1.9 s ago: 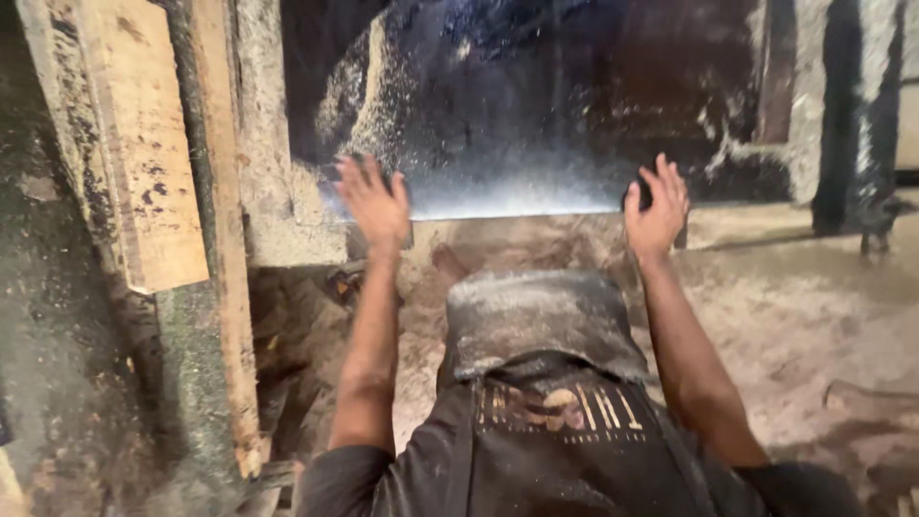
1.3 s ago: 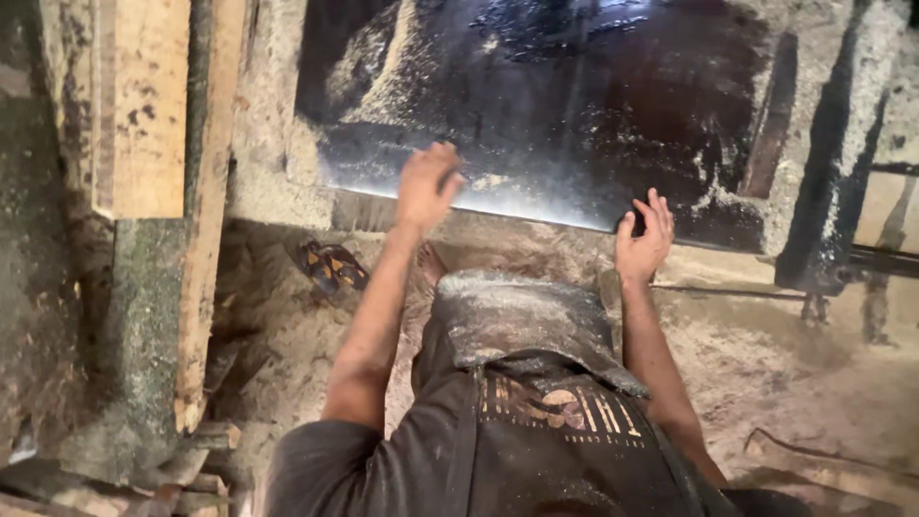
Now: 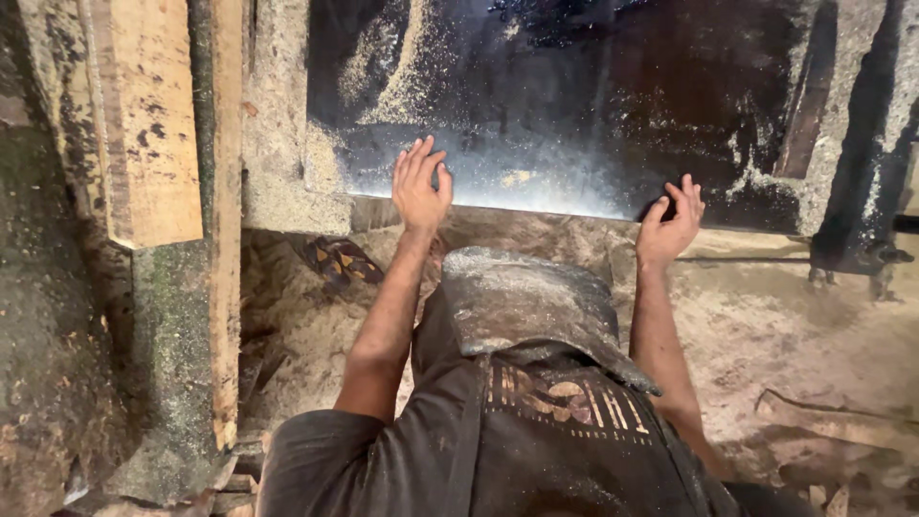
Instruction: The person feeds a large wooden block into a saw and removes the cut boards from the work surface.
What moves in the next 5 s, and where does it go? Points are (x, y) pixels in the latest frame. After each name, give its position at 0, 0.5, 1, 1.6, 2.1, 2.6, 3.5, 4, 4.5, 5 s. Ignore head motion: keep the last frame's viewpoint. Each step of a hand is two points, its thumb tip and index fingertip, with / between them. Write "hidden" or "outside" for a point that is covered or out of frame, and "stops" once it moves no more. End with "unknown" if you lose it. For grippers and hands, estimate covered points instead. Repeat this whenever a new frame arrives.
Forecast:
left hand: (439, 166)/(441, 153) (433, 166)/(434, 154) (408, 136)/(369, 94) (493, 167)/(485, 136) (475, 149)/(469, 129) (473, 141)/(469, 121) outside outside outside outside
right hand: (664, 200)/(667, 187) (656, 203)/(660, 189) (648, 202)/(652, 189) (650, 184)/(658, 170) (646, 150)/(654, 136) (648, 142)/(653, 130) outside outside outside outside

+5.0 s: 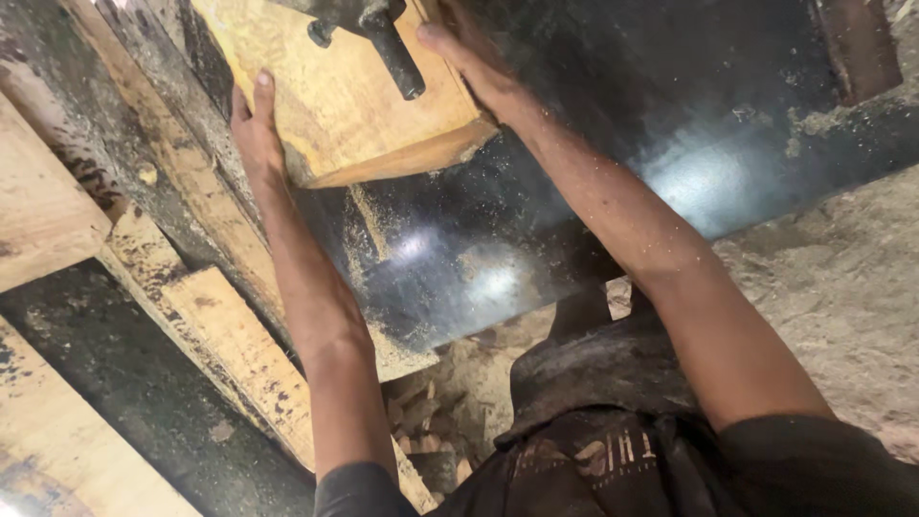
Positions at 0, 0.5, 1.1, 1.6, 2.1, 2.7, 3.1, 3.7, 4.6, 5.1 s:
large yellow wooden block: (359, 86) (357, 91) (358, 119) (373, 139) (376, 159) (375, 188) (365, 223) (368, 249) (374, 284) (362, 292)
thin jagged-edged wooden board: hidden hidden hidden hidden hidden hidden hidden hidden (457, 253) (488, 233)
left hand: (266, 78)/(243, 80) (284, 96)/(257, 103) (298, 133)/(285, 130) (315, 156)/(294, 157) (328, 180)/(307, 181) (341, 221)/(322, 224) (331, 257)/(316, 251) (340, 283)/(330, 276) (349, 311)/(337, 299) (371, 342)/(350, 332)
right hand: (426, 42)/outside (430, 70)/(451, 22) (433, 114)/(455, 73) (443, 139)/(464, 99) (450, 163)/(470, 123) (449, 194)/(470, 151) (442, 228)/(473, 194) (445, 253)/(475, 215) (465, 286)/(486, 248) (518, 275)/(516, 247)

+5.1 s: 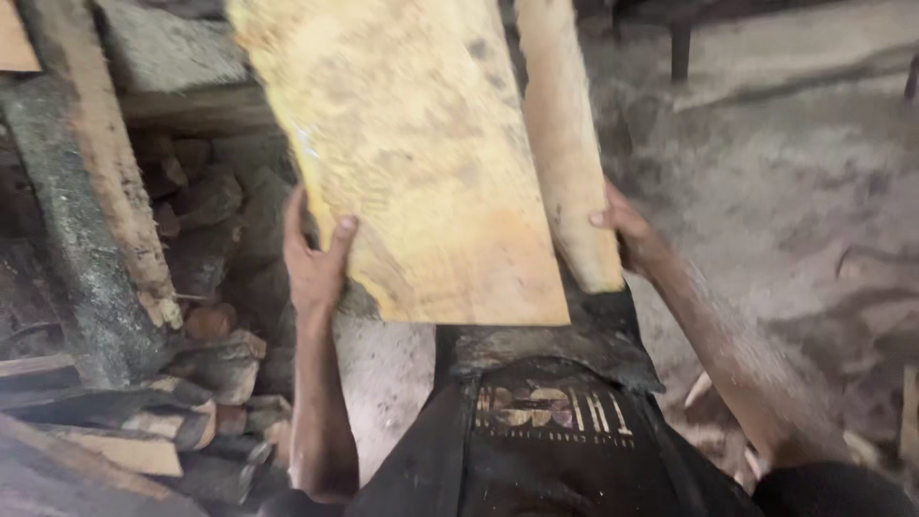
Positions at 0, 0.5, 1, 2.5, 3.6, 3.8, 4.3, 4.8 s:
large yellow wooden block: (416, 161) (419, 202) (357, 360) hidden outside stops
thin jagged-edged wooden board: (564, 144) (699, 138) (721, 62) (777, 204) hidden hidden hidden hidden
left hand: (349, 216)/(300, 182) (373, 240)/(325, 208) (416, 278)/(376, 245) (572, 274)/(596, 215) unknown
right hand: (599, 219)/(575, 172) (759, 215)/(753, 189) (747, 267)/(746, 253) (635, 247)/(674, 224) (524, 301)/(527, 293) (500, 293)/(501, 281) (520, 270)/(517, 256) (532, 228)/(533, 205)

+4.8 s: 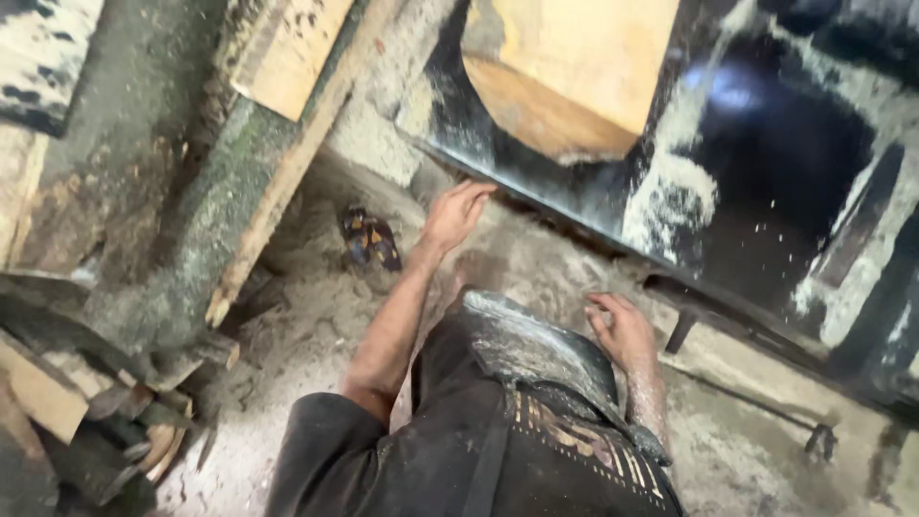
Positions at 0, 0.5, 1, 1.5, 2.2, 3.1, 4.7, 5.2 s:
large yellow wooden block: (567, 69) (590, 88) (594, 40) (582, 51) (619, 20) outside outside outside
left hand: (483, 201)/(491, 189) (579, 126)/(574, 67) (575, 19)/(581, 12) (562, 20)/(570, 20) (585, 14)/(593, 10) outside (642, 121)/(636, 89) (643, 127)/(640, 94)
right hand: (587, 311)/(590, 297) (649, 248)/(681, 233) (656, 160)/(729, 135) (649, 133)/(647, 108) (726, 247)/(736, 237) (648, 73)/(687, 29) (816, 69)/(844, 57) (723, 246)/(724, 240)

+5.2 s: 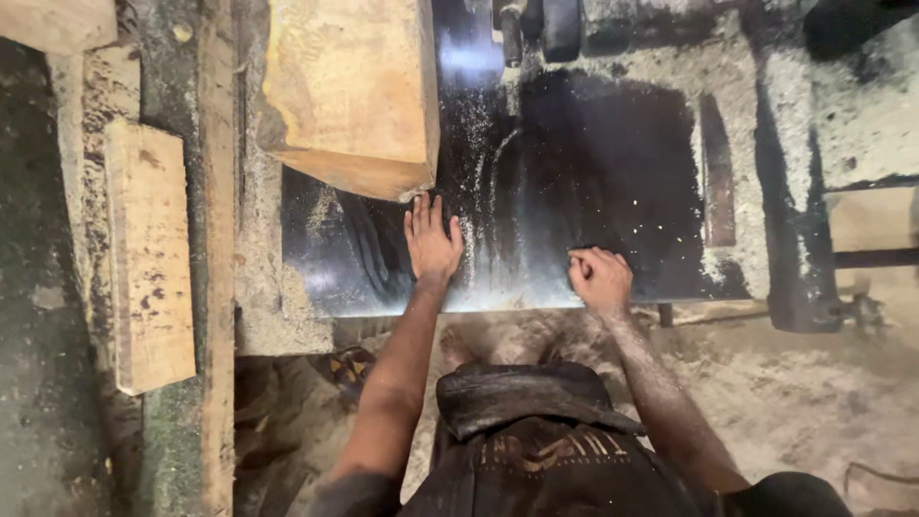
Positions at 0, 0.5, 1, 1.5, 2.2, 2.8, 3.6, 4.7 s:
left hand: (454, 218)/(436, 196) (450, 245)/(451, 239) (448, 246)/(449, 241) (447, 245)/(448, 241) (447, 244)/(447, 240) (447, 245)/(447, 239) (429, 273)/(430, 268) (430, 266)/(431, 260)
right hand: (576, 262)/(575, 256) (567, 249)/(567, 242) (567, 250)/(567, 247) (568, 247)/(568, 244) (568, 246)/(568, 245) (570, 245)/(569, 243) (590, 233)/(590, 228) (578, 234)/(576, 227)

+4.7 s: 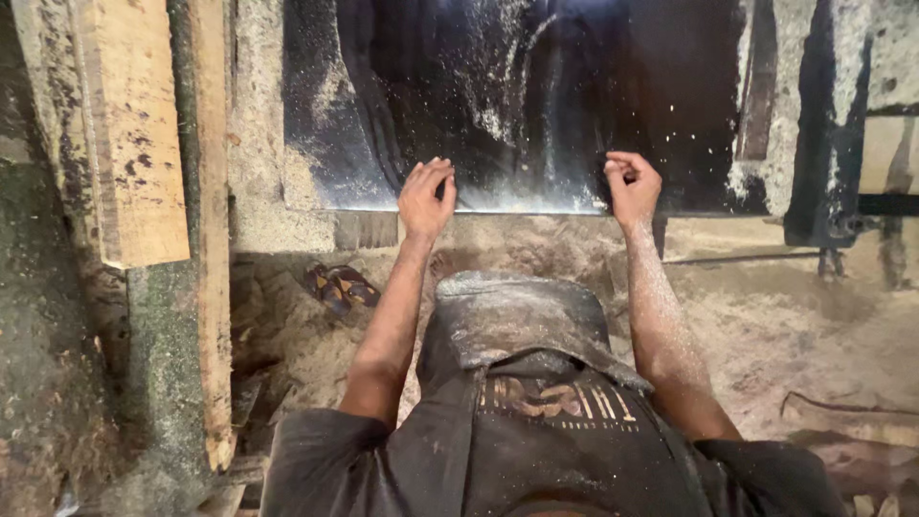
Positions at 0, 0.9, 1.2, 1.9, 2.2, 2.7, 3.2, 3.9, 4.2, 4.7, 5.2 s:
left hand: (448, 175)/(450, 169) (414, 165)/(411, 163) (430, 169)/(430, 166) (431, 158)/(404, 130) (532, 238)/(541, 215) (437, 175)/(431, 159) (429, 166)/(429, 157) (427, 153)/(425, 141) (433, 155)/(431, 140) (455, 170)/(452, 167) (492, 216)/(493, 214)
right hand: (611, 164)/(610, 156) (599, 154)/(612, 141) (526, 172)/(527, 165) (614, 168)/(616, 167) (602, 164)/(606, 163) (610, 162)/(613, 160) (610, 160)/(614, 160) (610, 153)/(615, 153) (616, 148)/(620, 150) (618, 147)/(621, 149) (627, 144)/(631, 146)

